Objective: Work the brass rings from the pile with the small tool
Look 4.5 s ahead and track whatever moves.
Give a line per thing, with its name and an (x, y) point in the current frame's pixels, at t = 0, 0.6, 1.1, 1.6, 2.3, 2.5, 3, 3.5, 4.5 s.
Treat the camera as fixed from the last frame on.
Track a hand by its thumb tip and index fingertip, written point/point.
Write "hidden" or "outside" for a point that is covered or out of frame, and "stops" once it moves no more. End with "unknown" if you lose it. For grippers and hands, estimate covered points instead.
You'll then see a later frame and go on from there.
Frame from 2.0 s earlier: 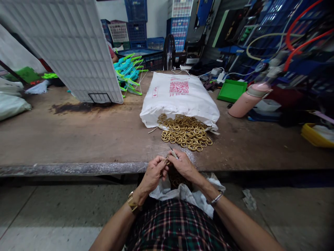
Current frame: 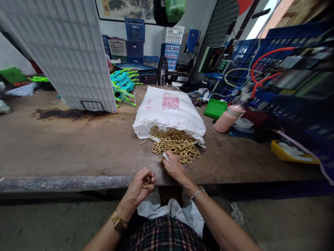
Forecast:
small white-handled knife: (165, 156) (171, 161) (167, 165) (167, 164) (161, 173) (162, 171) (160, 150) (161, 152) (163, 160)
left hand: (151, 167)/(149, 173) (163, 176)/(165, 170) (161, 171)/(161, 176) (159, 171)/(157, 175) (156, 171)/(155, 176) (158, 175)/(155, 182) (149, 171)/(150, 173) (147, 169)/(147, 173) (157, 163)/(157, 169)
right hand: (165, 159)/(163, 159) (162, 166)/(163, 166) (161, 167)/(162, 173) (162, 167)/(163, 172) (161, 176)/(158, 179) (163, 175)/(160, 177) (160, 152)/(159, 148) (160, 152)/(159, 151) (158, 160)/(159, 166)

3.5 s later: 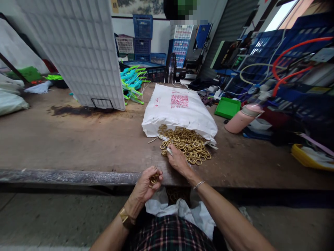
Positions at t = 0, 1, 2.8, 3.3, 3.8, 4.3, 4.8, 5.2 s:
small white-handled knife: (170, 151) (173, 160) (172, 162) (173, 164) (172, 164) (171, 163) (168, 169) (167, 170)
handful of brass rings: (154, 179) hidden (159, 175) (159, 174) hidden hidden hidden hidden
left hand: (158, 168)/(157, 172) (168, 163)/(167, 168) (164, 163)/(163, 166) (161, 163)/(159, 168) (164, 167)/(162, 172) stops
right hand: (169, 152)/(168, 150) (167, 160)/(169, 165) (166, 161)/(167, 169) (167, 165)/(168, 168) (166, 164)/(168, 170) (166, 164)/(167, 169) (170, 174)/(165, 175) (169, 175)/(163, 173)

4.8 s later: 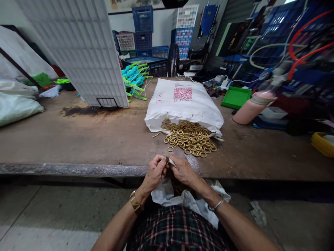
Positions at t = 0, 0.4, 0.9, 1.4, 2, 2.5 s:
small white-handled knife: (172, 162) (170, 163) (172, 149) (172, 150) (178, 153) (176, 153)
brass ring: (170, 149) (170, 149) hidden hidden (171, 161) (168, 160)
left hand: (166, 158)/(165, 163) (167, 159)/(165, 165) (161, 157)/(162, 162) (163, 159)/(163, 162) (169, 162)/(172, 160) (168, 158)/(168, 163)
right hand: (173, 166)/(169, 167) (172, 167)/(167, 165) (172, 151)/(172, 148) (172, 152)/(171, 150) (170, 157)/(171, 157) (169, 155)/(171, 161)

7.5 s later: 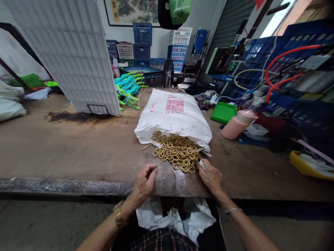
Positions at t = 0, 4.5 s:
small white-handled knife: (201, 164) (170, 171)
left hand: (156, 172)/(158, 169) (162, 172)/(166, 179)
right hand: (199, 163)/(200, 162) (163, 168)/(163, 171)

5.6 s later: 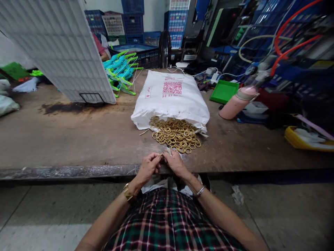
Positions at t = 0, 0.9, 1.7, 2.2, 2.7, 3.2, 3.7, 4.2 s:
small white-handled knife: (170, 151) (168, 155) (170, 153) (160, 160) (161, 146) (153, 134) (151, 138) (157, 146)
brass ring: (162, 158) (160, 160) (161, 159) (157, 160) (156, 162) (146, 165) hidden hidden
left hand: (162, 156)/(162, 159) (159, 157)/(157, 158) (160, 158)/(159, 161) (160, 157)/(158, 159) (156, 163)/(155, 166) (145, 158)/(149, 157) (143, 149)/(143, 150) (147, 150)/(147, 154)
right hand: (164, 151)/(165, 158) (162, 155)/(161, 159) (164, 153)/(162, 156) (164, 163)/(160, 160) (163, 149)/(161, 147) (154, 137)/(155, 134) (151, 140)/(149, 138) (152, 147)/(153, 151)

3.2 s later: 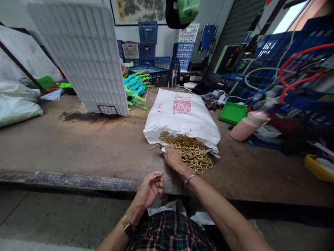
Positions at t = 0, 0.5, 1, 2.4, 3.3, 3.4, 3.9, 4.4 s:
small white-handled knife: (163, 149) (162, 153) (169, 163) (163, 171) (163, 146) (162, 147) (164, 159) (169, 165)
brass ring: (158, 182) hidden hidden hidden (152, 182) (151, 182) hidden hidden
brass ring: hidden hidden (160, 168) (160, 171) (154, 176) (153, 176) hidden hidden
brass ring: hidden hidden hidden hidden hidden hidden (160, 163) (162, 170)
left hand: (157, 174)/(160, 174) (156, 165)/(154, 165) (159, 166)/(159, 171) (160, 169)/(159, 175) (155, 168)/(155, 171) (155, 168)/(154, 171) (158, 166)/(154, 169) unknown
right hand: (164, 152)/(165, 149) (162, 155)/(160, 153) (164, 163)/(164, 168) (166, 175)/(163, 172) (163, 150)/(165, 147) (163, 151)/(164, 147) (162, 161)/(162, 161) (163, 165)/(165, 171)

